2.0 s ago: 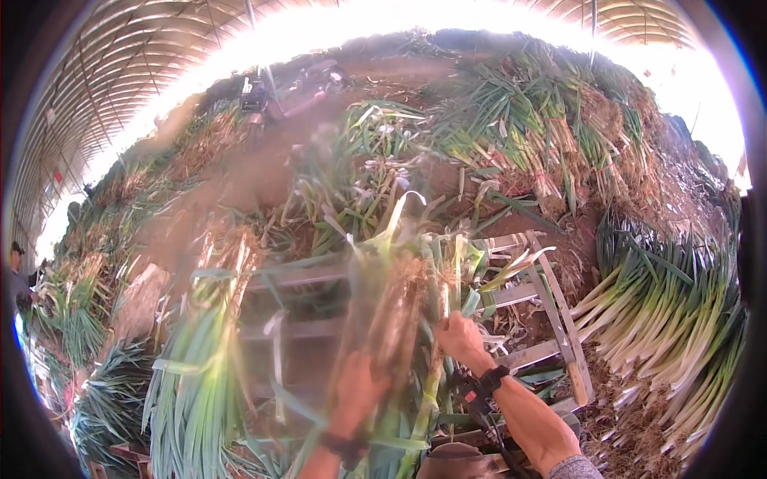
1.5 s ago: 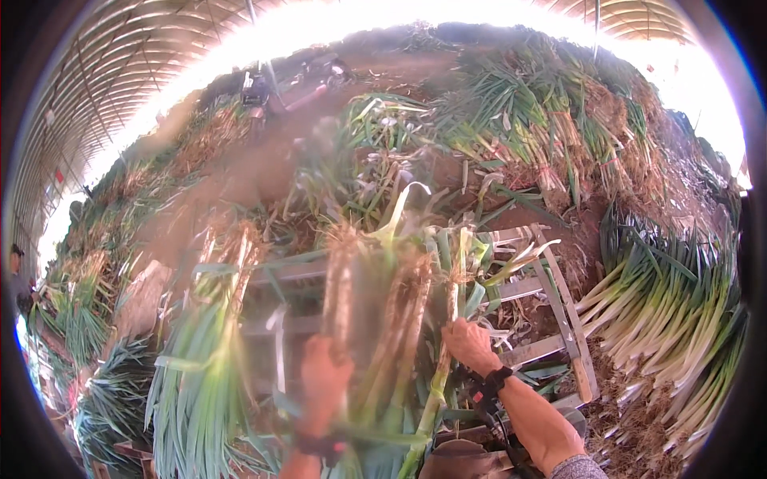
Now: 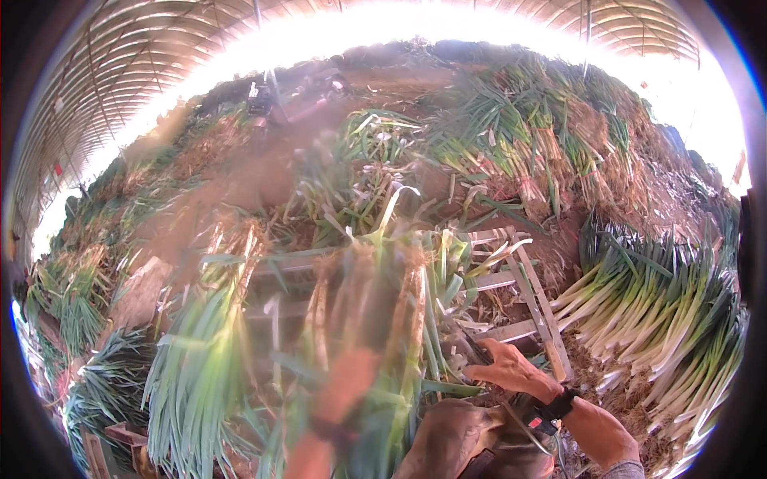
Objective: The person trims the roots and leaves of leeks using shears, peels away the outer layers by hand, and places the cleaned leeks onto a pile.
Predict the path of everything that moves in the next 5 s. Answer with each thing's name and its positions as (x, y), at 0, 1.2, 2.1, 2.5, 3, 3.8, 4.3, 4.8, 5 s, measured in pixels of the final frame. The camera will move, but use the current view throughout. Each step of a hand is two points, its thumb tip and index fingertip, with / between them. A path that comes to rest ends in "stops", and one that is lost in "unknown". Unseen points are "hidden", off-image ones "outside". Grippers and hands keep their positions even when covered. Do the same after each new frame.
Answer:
dark metal shears: (475, 351) (465, 395) (461, 378) (454, 346) (449, 313) (476, 386) (465, 403) (464, 396) (466, 405)
bunch of white-stalked leeks: (378, 347) (387, 365) (408, 352) (412, 348) (412, 347) (409, 344) (404, 354) stops
left hand: (373, 364)/(369, 362) (409, 395)/(398, 388) (427, 377)/(415, 370) (430, 374)/(418, 370) (434, 375)/(417, 372) (420, 373)/(408, 359) (408, 387)/(393, 373) (409, 382)/(396, 373) (403, 379)/(393, 371)
right hand: (469, 373)/(481, 346) (474, 426)/(491, 402) (468, 405)/(488, 384) (453, 371)/(475, 353) (451, 331)/(460, 312) (486, 414)/(504, 391) (480, 428)/(498, 406) (475, 422)/(494, 400) (480, 430)/(499, 406)

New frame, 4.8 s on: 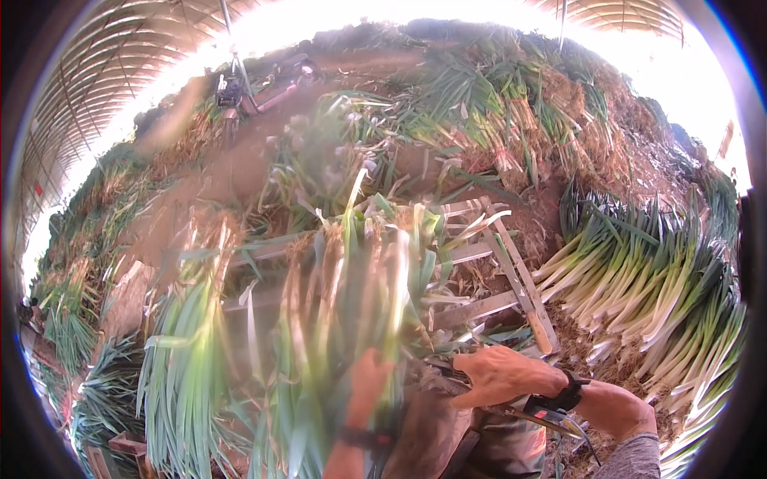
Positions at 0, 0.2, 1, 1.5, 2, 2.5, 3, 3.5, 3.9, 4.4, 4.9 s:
dark metal shears: (445, 375) (447, 384) (447, 381) (447, 366) (438, 327) (429, 294) (473, 341) (432, 373) (415, 365) (404, 351) (396, 318)
bunch of white-stalked leeks: (381, 335) (383, 338) (381, 337) (386, 334) (390, 331) (392, 331) (398, 333) (385, 346) (386, 335) (379, 338) (378, 340)
left hand: (391, 362)/(378, 354) (385, 359)/(375, 352) (383, 360)/(374, 351) (377, 358)/(374, 348) (389, 359)/(380, 345) (406, 358)/(382, 343) (408, 359)/(395, 348) (365, 367)/(358, 357) (318, 261)/(317, 248) (368, 364)/(353, 354) (374, 360)/(357, 355)
right hand: (456, 402)/(476, 378) (462, 410)/(481, 384) (461, 403)/(480, 377) (457, 395)/(477, 372) (442, 352)/(461, 331) (438, 313)/(437, 288) (474, 371)/(492, 344) (445, 402)/(463, 376) (429, 393)/(446, 369) (418, 376)/(431, 353) (407, 339)/(408, 311)

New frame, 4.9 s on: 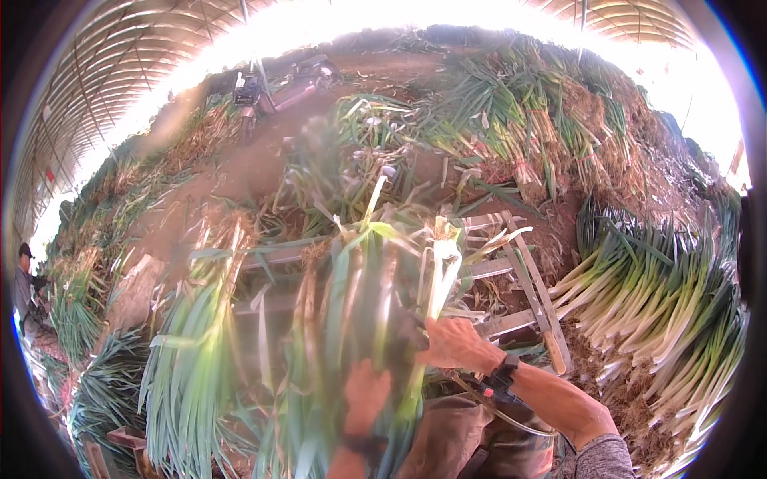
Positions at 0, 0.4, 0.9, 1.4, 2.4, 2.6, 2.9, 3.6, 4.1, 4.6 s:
dark metal shears: (413, 333) (410, 316) (408, 311) (438, 370) (437, 375) (439, 340) (414, 346) (401, 400) (394, 371) (397, 411)
bunch of white-stalked leeks: (393, 353) (393, 356) (395, 352) (397, 354) (398, 358) (401, 354) (383, 368) (377, 369) (380, 363) (375, 374)
left hand: (386, 373)/(369, 366) (388, 373)/(371, 365) (388, 371)/(371, 365) (393, 371)/(373, 360) (395, 377)/(376, 365) (401, 378)/(387, 368) (392, 376)/(380, 364) (351, 387)/(341, 378) (361, 384)/(351, 375) (352, 397)/(343, 373)
right hand: (423, 355)/(426, 326) (418, 338)/(429, 318) (420, 332)/(431, 319) (447, 394)/(462, 368) (450, 402)/(466, 376) (443, 371)/(459, 344) (439, 373)/(458, 347) (420, 424)/(431, 403) (407, 400)/(427, 376) (411, 434)/(429, 407)

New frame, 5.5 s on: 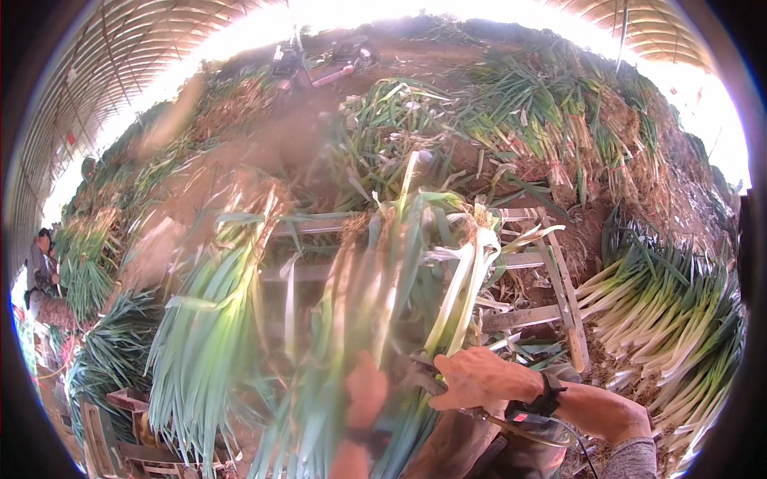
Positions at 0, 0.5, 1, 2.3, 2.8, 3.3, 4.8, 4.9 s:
dark metal shears: (421, 375) (419, 335) (417, 297) (453, 370) (439, 406) (428, 350) (510, 322) (508, 325)
bunch of white-stalked leeks: (407, 347) (408, 342) (407, 346) (414, 346) (408, 351) (403, 343) (428, 331) (429, 331)
left hand: (380, 373)/(366, 360) (382, 364)/(370, 363) (378, 358)/(368, 353) (376, 370)/(375, 351) (365, 368)/(362, 349) (361, 363)/(360, 352) (414, 346)/(406, 338) (415, 344)/(408, 337)
right hand: (436, 403)/(458, 379) (430, 364)/(450, 346) (425, 323)/(445, 309) (458, 404)/(476, 376) (456, 434)/(470, 405) (436, 378)/(452, 355) (492, 350)/(515, 330) (496, 348)/(519, 328)

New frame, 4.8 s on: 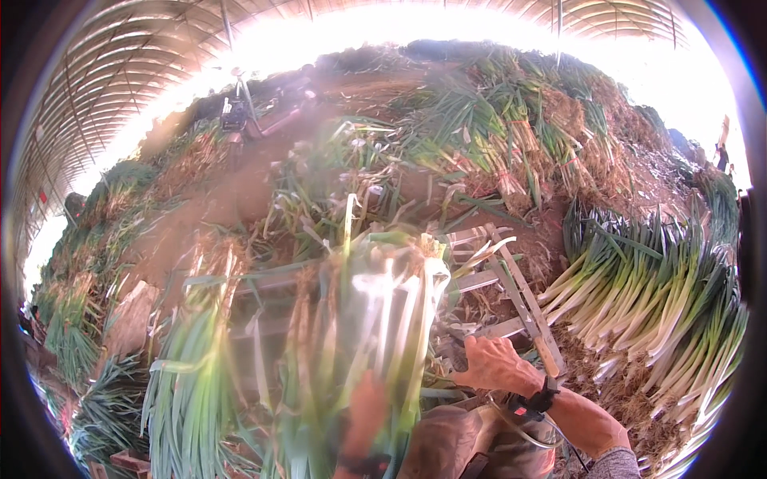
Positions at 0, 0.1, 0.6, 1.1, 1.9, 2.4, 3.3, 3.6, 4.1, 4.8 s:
dark metal shears: (454, 351) (456, 352) (445, 354) (468, 381) (468, 381) hidden hidden hidden hidden hidden
bunch of white-stalked leeks: (393, 365) (394, 365) (395, 367) (387, 359) (391, 355) (397, 350) (387, 335) (395, 339) (376, 358) (346, 390)
bunch of leek peels: hidden hidden hidden hidden hidden hidden hidden hidden (406, 291) (462, 233)
left hand: (381, 381)/(373, 375) (382, 380)/(375, 374) (398, 387)/(377, 364) (371, 365)/(364, 360) (372, 359)/(365, 357) (397, 370)/(380, 363) (405, 367)/(382, 333) (404, 374)/(379, 355) (386, 389)/(360, 366) (362, 434)/(357, 442)
right hand: (449, 376)/(473, 352) (456, 373)/(478, 349) (449, 368)/(460, 357) (424, 349)/(431, 340) (428, 338)/(433, 332) (413, 339)/(426, 340) (398, 354)/(397, 359) (376, 373)/(391, 375) (404, 320)/(426, 252) (464, 204)/(467, 209)

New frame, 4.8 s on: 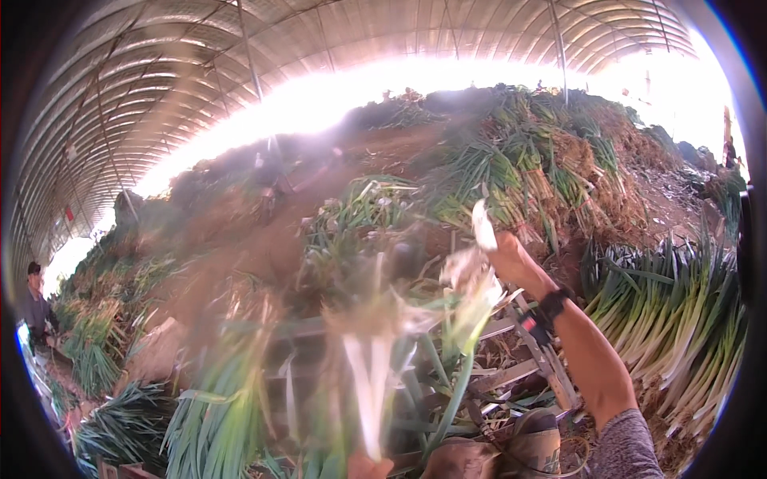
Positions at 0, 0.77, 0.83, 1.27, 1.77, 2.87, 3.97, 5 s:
bunch of white-stalked leeks: (372, 425) (389, 419) (383, 420) (358, 439) (333, 444) (247, 427) hidden (445, 380)
bunch of leek peels: (477, 285) (434, 312) (424, 302) (453, 266) (402, 301) hidden hidden hidden
left hand: (384, 464)/(379, 472) (392, 455)/(383, 435) (389, 457)/(379, 436) (374, 473)/(375, 467) (358, 465)/(352, 449) (295, 469)/(281, 415) unknown
right hand: (478, 259)/(481, 264) (429, 312)/(423, 299) (429, 284)/(421, 282) (469, 241)/(468, 247) (433, 282)/(433, 267) outside/(359, 473) (493, 437)/(491, 426) (417, 409)/(413, 402)

